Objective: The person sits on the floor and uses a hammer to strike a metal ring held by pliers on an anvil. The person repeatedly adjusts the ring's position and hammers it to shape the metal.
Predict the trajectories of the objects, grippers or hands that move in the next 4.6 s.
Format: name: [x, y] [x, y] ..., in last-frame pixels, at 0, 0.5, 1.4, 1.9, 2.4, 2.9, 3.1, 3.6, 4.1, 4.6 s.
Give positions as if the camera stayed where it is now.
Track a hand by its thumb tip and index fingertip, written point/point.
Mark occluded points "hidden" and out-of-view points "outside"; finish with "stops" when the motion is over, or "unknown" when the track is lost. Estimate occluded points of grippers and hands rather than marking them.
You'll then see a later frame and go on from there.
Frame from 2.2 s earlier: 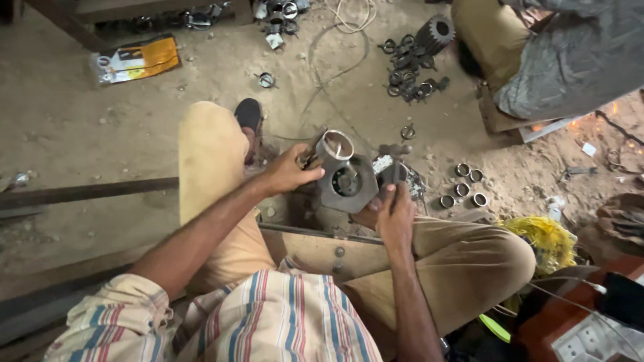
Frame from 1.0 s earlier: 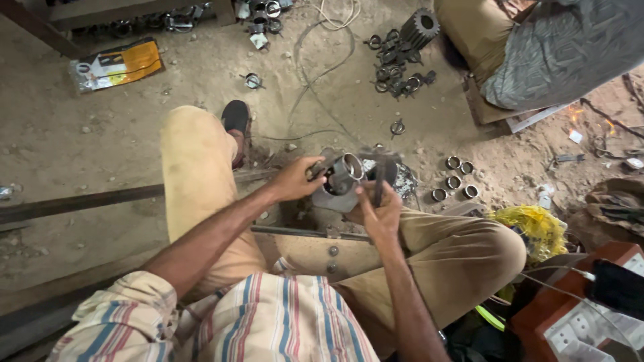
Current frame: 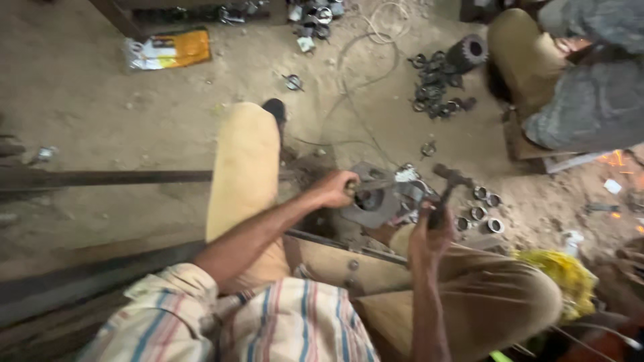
ball-peen hammer: [441, 208] [446, 196] [441, 212] [437, 212] [438, 218] [431, 219] [416, 221] [411, 216] [419, 210] [408, 200]
black-handled pliers: [352, 187] [339, 168] [367, 173] stops
metal ring with cross pin: [406, 191] [399, 192] [383, 194] [403, 190] [407, 195] [402, 206] [392, 210] [387, 212] [369, 164] [367, 162]
left hand: [350, 199]/[356, 186] [348, 172]/[354, 161] [383, 202]/[388, 192] [383, 181]/[388, 177] [388, 186]/[391, 181] [390, 223]/[413, 188] [398, 223]/[406, 204] [386, 230]/[398, 204] [378, 179]/[377, 152] [375, 176]/[370, 148]
right hand: [426, 202]/[428, 203] [431, 196]/[429, 198] [424, 212]/[423, 215] [424, 205]/[422, 204] [422, 211]/[420, 208] [414, 214]/[420, 208] [406, 218]/[417, 209] [404, 222]/[410, 204] [409, 220]/[424, 197] [406, 213]/[414, 184]

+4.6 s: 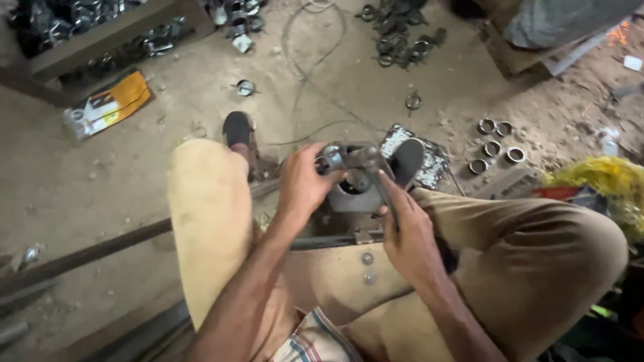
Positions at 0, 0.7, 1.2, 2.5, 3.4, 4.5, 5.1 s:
ball-peen hammer: [384, 192] [380, 185] [380, 185] [377, 185] [374, 182] [388, 186] [361, 193]
metal ring with cross pin: [328, 161] [325, 166] [325, 167] [325, 165] [325, 164] [324, 132] [327, 160]
left hand: [344, 173]/[326, 144] [343, 184]/[328, 152] [339, 183]/[327, 152] [342, 179]/[329, 151] [343, 177]/[326, 149] [343, 151]/[314, 107] [340, 173]/[326, 148]
right hand: [388, 209]/[385, 171] [373, 210]/[365, 172] [374, 204]/[370, 167] [371, 208]/[359, 171] [371, 204]/[362, 170] [385, 203]/[392, 168] [368, 210]/[360, 177]

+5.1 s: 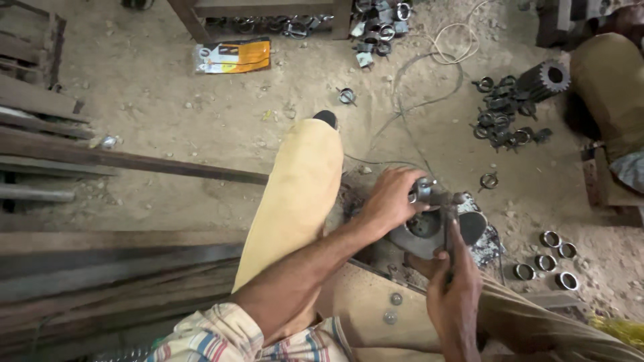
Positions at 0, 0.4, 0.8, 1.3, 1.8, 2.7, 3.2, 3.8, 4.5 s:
ball-peen hammer: [449, 236] [460, 234] [477, 241] [474, 244] [479, 242] [467, 234] [469, 237] [468, 242] [472, 235]
right hand: [448, 255]/[456, 222] [443, 260]/[453, 224] [451, 261]/[465, 221] [452, 266]/[470, 219] [452, 265]/[470, 217] [451, 252]/[463, 217] stops

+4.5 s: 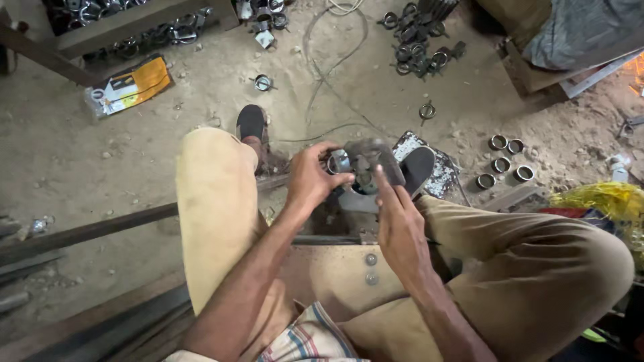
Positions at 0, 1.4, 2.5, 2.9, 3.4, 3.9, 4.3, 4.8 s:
ball-peen hammer: [393, 181] [404, 182] [387, 191] [391, 188] [387, 188] [379, 189] [378, 188] [374, 186]
metal ring with cross pin: [338, 162] [340, 148] [326, 136] [317, 146] [323, 159] [321, 151] [325, 146] [331, 157]
left hand: [351, 180]/[339, 149] [351, 164]/[337, 116] [336, 139]/[321, 126] [335, 143]/[323, 129] [322, 139]/[326, 141] [323, 140]/[326, 139] [334, 153]/[318, 126] [340, 169]/[328, 141]
right hand: [384, 206]/[380, 168] [400, 193]/[407, 159] [388, 205]/[388, 172] [387, 202]/[394, 170] [381, 198]/[390, 167] [373, 207]/[381, 173] [381, 203]/[378, 173] [382, 206]/[374, 170]

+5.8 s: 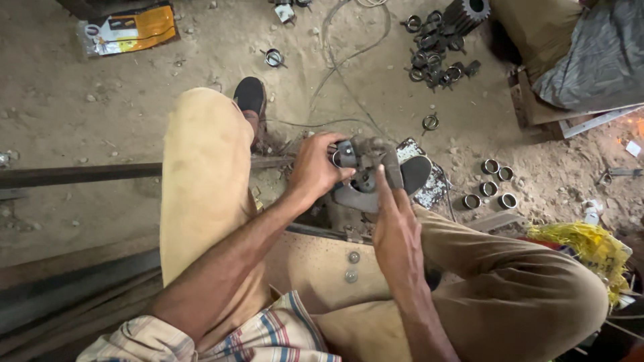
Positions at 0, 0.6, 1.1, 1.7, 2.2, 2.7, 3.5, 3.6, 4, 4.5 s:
ball-peen hammer: [392, 182] [414, 182] [394, 185] [401, 191] [410, 195] [399, 201] [385, 201] [379, 203] [379, 211] [381, 211]
metal ring with cross pin: [343, 154] [350, 154] [348, 154] [341, 146] [357, 123] [360, 128] [339, 133] [344, 134] [345, 145] [346, 145]
left hand: [354, 172]/[347, 139] [355, 173]/[351, 136] [356, 172]/[349, 139] [354, 160]/[341, 127] [366, 144]/[354, 93] [370, 149]/[354, 96] [352, 130]/[340, 116] [345, 125]/[342, 117] [330, 117]/[341, 140] [324, 134]/[350, 134]
right hand: [387, 209]/[387, 166] [400, 205]/[407, 168] [386, 209]/[388, 170] [400, 209]/[409, 172] [399, 205]/[419, 174] [391, 210]/[404, 180] [386, 216]/[386, 189] [384, 221]/[382, 194] [372, 230]/[385, 197] [371, 231]/[388, 197]

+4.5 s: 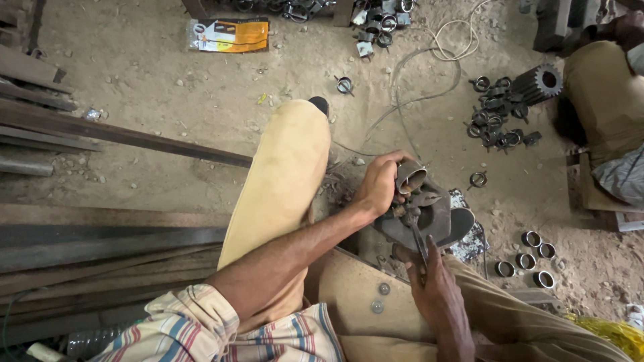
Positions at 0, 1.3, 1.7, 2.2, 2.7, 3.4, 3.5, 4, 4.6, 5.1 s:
ball-peen hammer: [422, 249] [421, 260] stops
metal ring with cross pin: [411, 178] [414, 187] [432, 226] [447, 230] [446, 227] [450, 226] [452, 225] [454, 223] [454, 226] [399, 174]
left hand: [393, 164]/[416, 169] [414, 173]/[420, 183] [440, 215]/[434, 216] [426, 210]/[428, 208] [427, 209]/[425, 205] [435, 205]/[434, 207] [436, 205]/[435, 206] [433, 211]/[439, 206] [443, 210]/[451, 202] [411, 179]/[416, 172]
right hand: [408, 266]/[433, 237] [412, 268]/[437, 231] [453, 247]/[456, 231] [467, 250]/[473, 240] [465, 247]/[466, 241] [465, 246]/[469, 242] [468, 245]/[469, 243] [471, 246]/[475, 239] [461, 249]/[473, 237] [458, 248]/[480, 230]

